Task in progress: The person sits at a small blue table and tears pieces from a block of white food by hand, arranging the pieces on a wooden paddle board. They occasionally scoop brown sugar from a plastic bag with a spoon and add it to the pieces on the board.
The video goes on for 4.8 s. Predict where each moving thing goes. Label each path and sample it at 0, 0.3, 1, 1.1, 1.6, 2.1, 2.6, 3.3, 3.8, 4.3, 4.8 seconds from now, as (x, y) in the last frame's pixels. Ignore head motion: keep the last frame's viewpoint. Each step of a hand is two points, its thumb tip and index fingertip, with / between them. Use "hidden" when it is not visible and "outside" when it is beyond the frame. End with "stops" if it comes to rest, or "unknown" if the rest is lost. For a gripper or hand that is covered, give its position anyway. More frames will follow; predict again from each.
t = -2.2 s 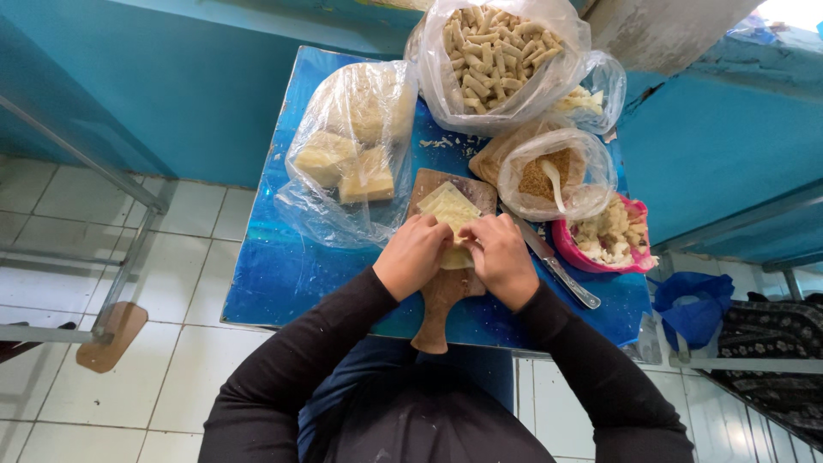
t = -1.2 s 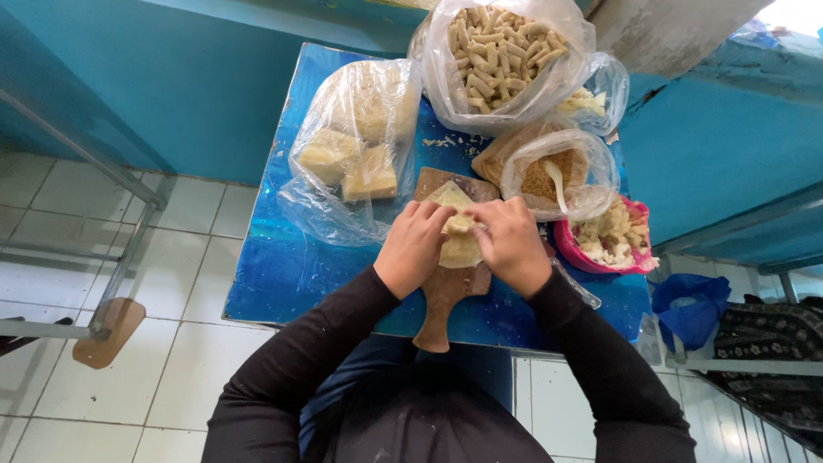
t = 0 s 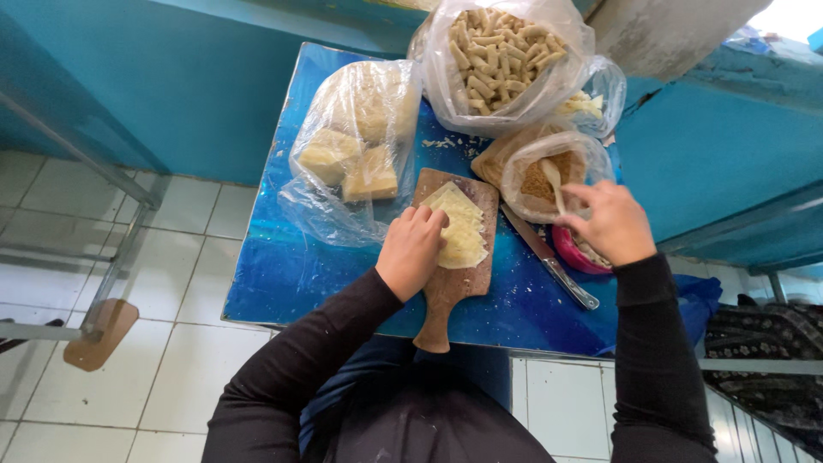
white plastic spoon: (556, 183) (565, 171) (587, 166) (587, 171) (491, 235) (486, 242) (493, 248) (576, 188) stops
pale yellow pastry wrapper: (460, 247) (460, 247) (460, 247) (460, 247) (460, 247) (456, 249) (463, 255) (470, 257) (461, 258) (456, 261) (456, 265)
left hand: (441, 242)/(443, 226) (438, 250)/(439, 235) (435, 262)/(430, 252) (435, 260)/(429, 253) (431, 255)/(422, 249) (434, 250)/(433, 238) (443, 253)/(442, 237) (457, 255)/(457, 244) (448, 260)/(453, 244) (444, 268)/(447, 260) (450, 286)/(442, 271)
right hand: (559, 217)/(567, 188) (572, 168)/(570, 163) (612, 150)/(602, 152) (616, 160)/(605, 160) (513, 231)/(502, 229) (496, 245)/(490, 239) (512, 252)/(503, 248) (519, 232)/(525, 227) (471, 255)/(481, 249) (457, 262)/(462, 250) (463, 273)/(464, 267)

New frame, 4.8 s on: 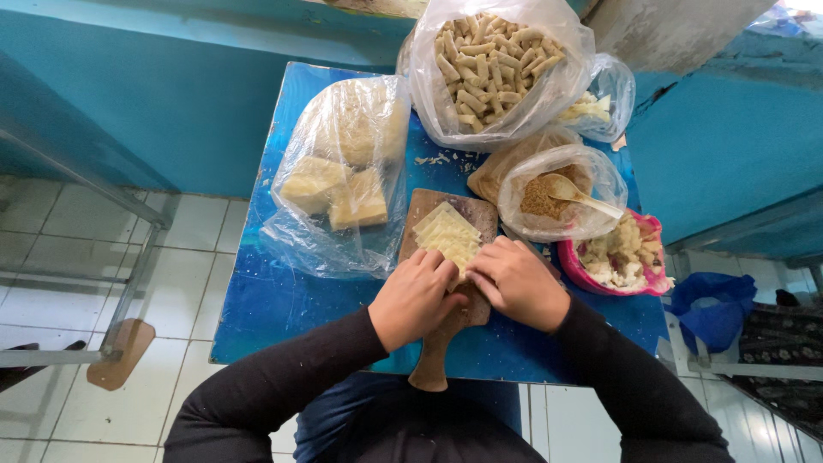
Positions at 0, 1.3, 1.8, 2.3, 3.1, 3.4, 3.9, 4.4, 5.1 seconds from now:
white plastic spoon: (580, 197) (580, 197) (580, 197) (580, 197) (580, 197) (580, 197) (580, 197) (583, 185) (577, 169)
pale yellow pastry wrapper: (462, 277) (454, 265) (454, 262) (452, 259) (451, 244) (447, 236) (463, 240) hidden hidden
left hand: (458, 296)/(449, 281) (438, 262)/(442, 261) (442, 263)/(443, 262) (443, 261)/(439, 255) (438, 252)/(444, 247) (438, 245)/(443, 218) (444, 242)/(445, 216) (443, 243)/(441, 231) (436, 262)/(425, 251)
right hand: (471, 283)/(472, 275) (462, 262)/(465, 257) (464, 263)/(462, 258) (460, 258)/(459, 254) (471, 251)/(451, 237) (473, 250)/(453, 232) (480, 237)/(473, 230) (557, 171)/(562, 157) (582, 155)/(581, 155)

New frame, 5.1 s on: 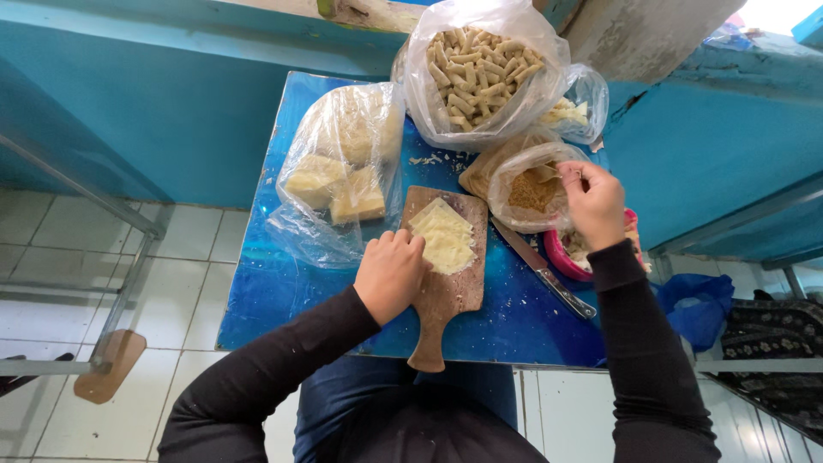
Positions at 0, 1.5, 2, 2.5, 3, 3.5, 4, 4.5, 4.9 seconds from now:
white plastic spoon: (558, 175) (475, 248) (475, 247) (501, 231) (543, 202) stops
small rolled pastry stick: hidden hidden hidden hidden hidden (506, 140) (507, 221) (517, 239) (516, 240)
left hand: (427, 267)/(416, 256) (428, 234)/(421, 231) (478, 100)/(479, 88) (490, 82)/(491, 77) (489, 91)/(492, 80) (504, 152)/(515, 126) (493, 222)/(511, 219) (510, 244)/(529, 230) (510, 246)/(526, 233)
right hand: (562, 163)/(561, 163) (503, 252)/(495, 249) (500, 252)/(492, 249) (539, 233)/(523, 231) (556, 224)/(581, 189) (604, 256)/(589, 246) (595, 244)/(590, 249) (575, 281)/(535, 247) (566, 282)/(528, 244)

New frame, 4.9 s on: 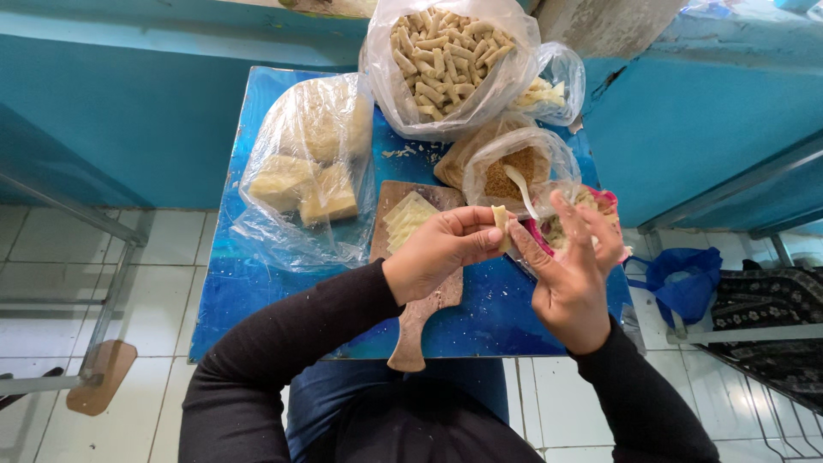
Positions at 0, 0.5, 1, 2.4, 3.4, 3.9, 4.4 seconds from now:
left hand: (494, 233)/(510, 219) (496, 233)/(513, 220) (495, 232)/(516, 218) (411, 238)/(400, 231) (417, 263)/(402, 255) (428, 260)/(422, 258) (424, 262)/(424, 248)
right hand: (553, 266)/(511, 230) (561, 264)/(521, 243) (560, 269)/(519, 237) (465, 257)/(441, 243) (458, 252)/(464, 249) (449, 254)/(447, 233) (440, 257)/(440, 237)

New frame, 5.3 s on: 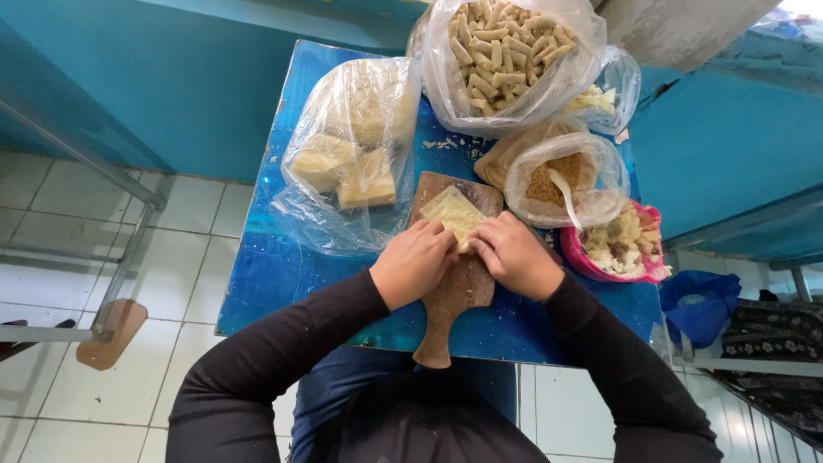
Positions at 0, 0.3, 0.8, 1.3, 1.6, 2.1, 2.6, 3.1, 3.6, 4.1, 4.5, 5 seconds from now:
pale yellow pastry wrapper: (463, 246) (461, 245) (461, 244) (461, 242) (461, 242) (457, 240) (455, 242) (457, 242) (453, 238) (452, 233) (451, 230) (452, 223)
left hand: (451, 261)/(448, 252) (448, 247)/(447, 248) (449, 243)/(447, 244) (449, 240)/(447, 242) (447, 241)/(445, 243) (454, 242)/(444, 238) (440, 239)/(442, 236) (446, 244)/(443, 239) (436, 239)/(442, 235) (437, 232)/(440, 233) stops
right hand: (473, 244)/(473, 242) (472, 255)/(475, 245) (461, 257)/(474, 248) (457, 259)/(473, 245) (455, 262)/(470, 246) (462, 240)/(471, 239) (460, 237)/(464, 232) (465, 240)/(462, 237) (472, 238)/(460, 231) (462, 232)/(464, 226) (464, 231)/(461, 227) (463, 225)/(459, 221)

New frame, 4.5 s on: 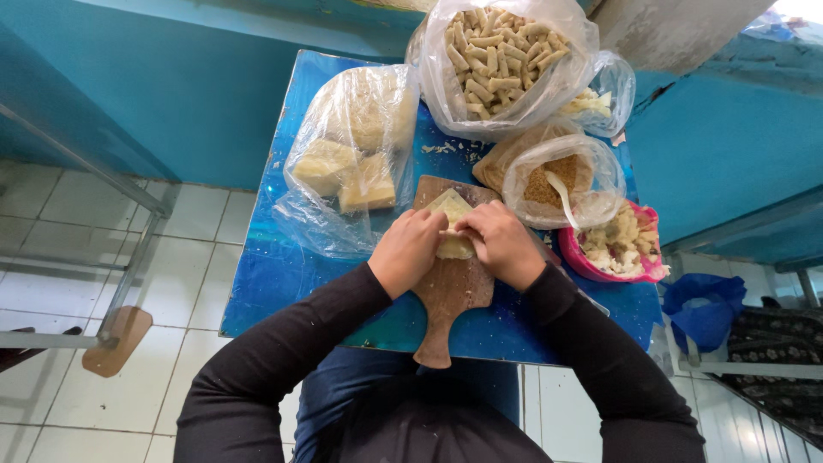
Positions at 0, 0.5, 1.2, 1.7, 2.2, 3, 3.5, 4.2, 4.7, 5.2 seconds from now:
white plastic spoon: (563, 193) (563, 193) (563, 193) (563, 193) (567, 182) (573, 167) (598, 173) (475, 253) (582, 177) (566, 187)
pale yellow pastry wrapper: (451, 233) (452, 226) (448, 212) (465, 213) hidden hidden hidden hidden hidden hidden
left hand: (437, 241)/(438, 231) (434, 241)/(437, 232) (438, 230)/(439, 204) (456, 216)/(457, 204) (453, 226)/(440, 219) (449, 248)/(436, 237) (446, 244)/(436, 237) (443, 245)/(441, 228) (449, 240)/(453, 220) (453, 239)/(460, 219)
right hand: (465, 234)/(461, 230) (463, 228)/(459, 225) (467, 225)/(453, 209) (479, 208)/(472, 208) (538, 145)/(542, 118) (580, 157)/(576, 151) (636, 159)/(623, 162) (496, 279)/(478, 268) (585, 191)/(595, 164) (480, 247)/(487, 245)

